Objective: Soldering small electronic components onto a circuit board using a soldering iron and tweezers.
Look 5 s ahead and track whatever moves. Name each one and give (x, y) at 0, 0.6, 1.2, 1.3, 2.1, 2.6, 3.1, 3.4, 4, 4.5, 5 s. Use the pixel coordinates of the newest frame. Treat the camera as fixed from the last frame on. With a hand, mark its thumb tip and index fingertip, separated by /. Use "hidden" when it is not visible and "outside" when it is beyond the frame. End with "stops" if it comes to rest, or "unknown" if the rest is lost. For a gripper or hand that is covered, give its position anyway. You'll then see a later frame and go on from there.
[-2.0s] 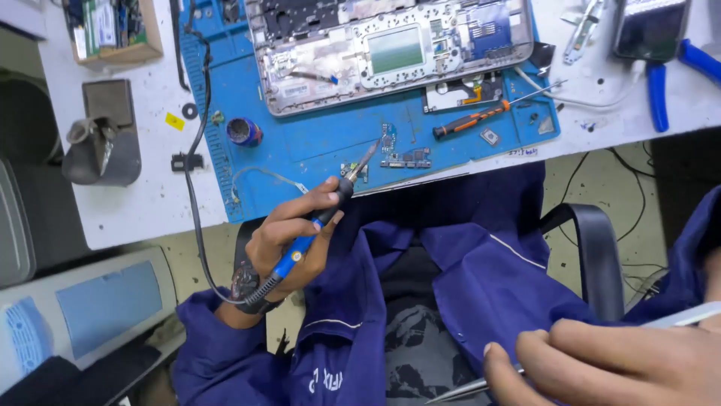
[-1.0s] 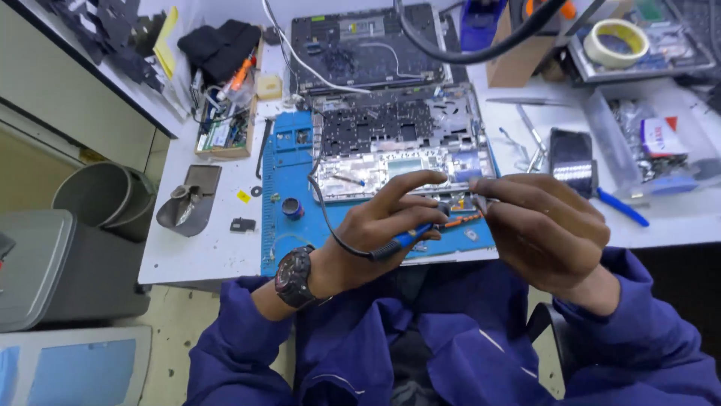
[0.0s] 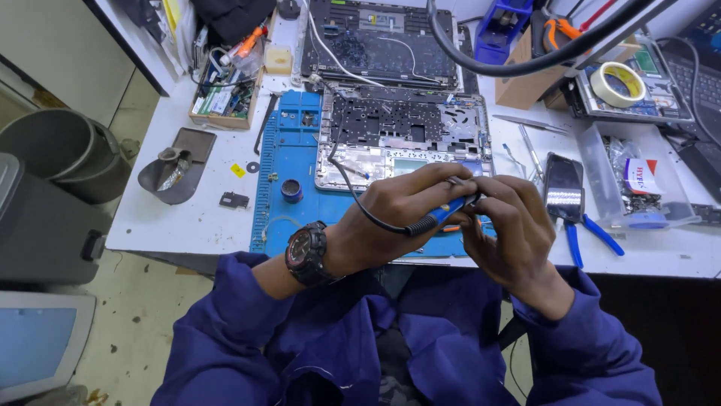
blue soldering iron: (453, 206) (509, 164) (491, 170) (490, 171) (488, 178) (473, 191) (473, 196) (472, 229) (465, 239) stops
metal tweezers: (462, 184) (437, 237) (421, 269) (423, 269) (372, 243) (369, 250) (374, 246) (360, 237) (364, 227) (365, 239) (365, 241)
L-shaped blue circuit board: (406, 233) (406, 233) (406, 233) (393, 224) (394, 217) (396, 220) (398, 221) (405, 209) (405, 209) (395, 219) (394, 221)
left hand: (464, 208)/(473, 187) (393, 249)/(416, 233) (412, 239)/(407, 251) (413, 238)/(406, 253) (398, 247)/(394, 195) (371, 243)/(403, 200) (384, 235)/(402, 205) (383, 225)/(374, 229) (373, 218)/(383, 213) (387, 235)/(382, 227) (386, 238)/(381, 229)
right hand: (453, 208)/(472, 203) (482, 183)/(492, 166) (477, 170)/(487, 166) (475, 172)/(486, 167) (473, 179)/(472, 175) (448, 199)/(451, 191) (448, 206)/(453, 193) (445, 225)/(452, 224) (441, 234)/(438, 230) (439, 236)/(437, 234) (438, 238)/(436, 236)

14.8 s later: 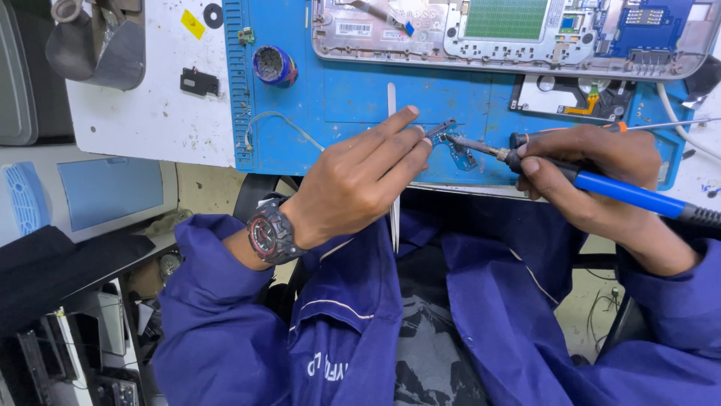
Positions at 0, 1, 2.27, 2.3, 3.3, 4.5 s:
metal tweezers: (393, 169) (385, 155) (377, 158) (377, 158) (378, 162) (376, 95)
left hand: (422, 155)/(424, 148) (361, 144)/(388, 139) (389, 141)/(407, 122) (388, 141)/(407, 122) (393, 143)/(408, 128) (376, 103)/(393, 119)

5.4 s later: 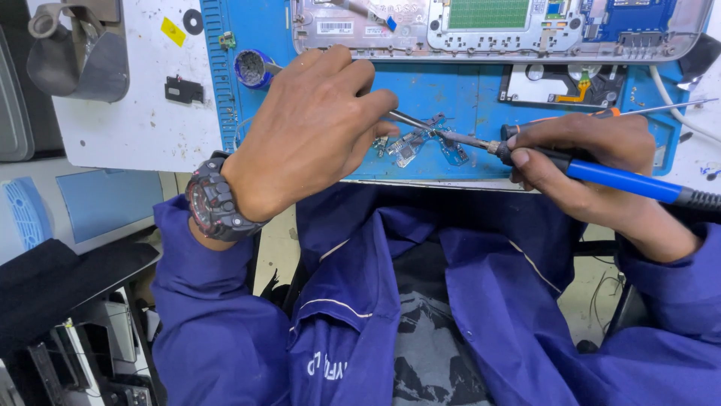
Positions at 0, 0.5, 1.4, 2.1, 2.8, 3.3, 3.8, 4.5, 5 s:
metal tweezers: (355, 98) (363, 78) (374, 65) stops
left hand: (396, 124)/(373, 113) (387, 82)/(393, 96) (392, 68)/(399, 91) (399, 65)/(402, 87) (404, 64)/(403, 83) (400, 65)/(402, 83) stops

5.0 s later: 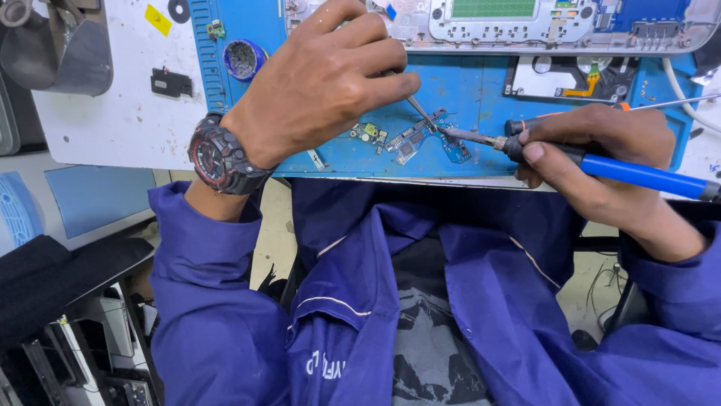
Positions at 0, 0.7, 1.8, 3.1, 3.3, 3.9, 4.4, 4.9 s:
blue soldering iron: (582, 162) (581, 161) (610, 155) (631, 141) stops
metal tweezers: (377, 62) (376, 63) (359, 55) (382, 124) (387, 117) (397, 133) (380, 147) (364, 154)
L-shaped blue circuit board: (428, 131) (428, 131) (428, 131) (427, 138) (420, 134) (423, 152) (425, 127) (411, 130)
left hand: (398, 62)/(402, 79) (397, 61)/(399, 79) (383, 51)/(393, 69) (400, 171)/(433, 114) (406, 187)/(415, 113) (400, 130)/(429, 132) (402, 140)/(408, 136) (391, 155)/(384, 140)
right hand: (527, 147)/(527, 131) (525, 147)/(526, 133) (556, 132)/(559, 123) (576, 112)/(585, 104) (574, 117)/(579, 108) (571, 117)/(578, 105) (580, 110)/(587, 105) (575, 114)/(576, 105)

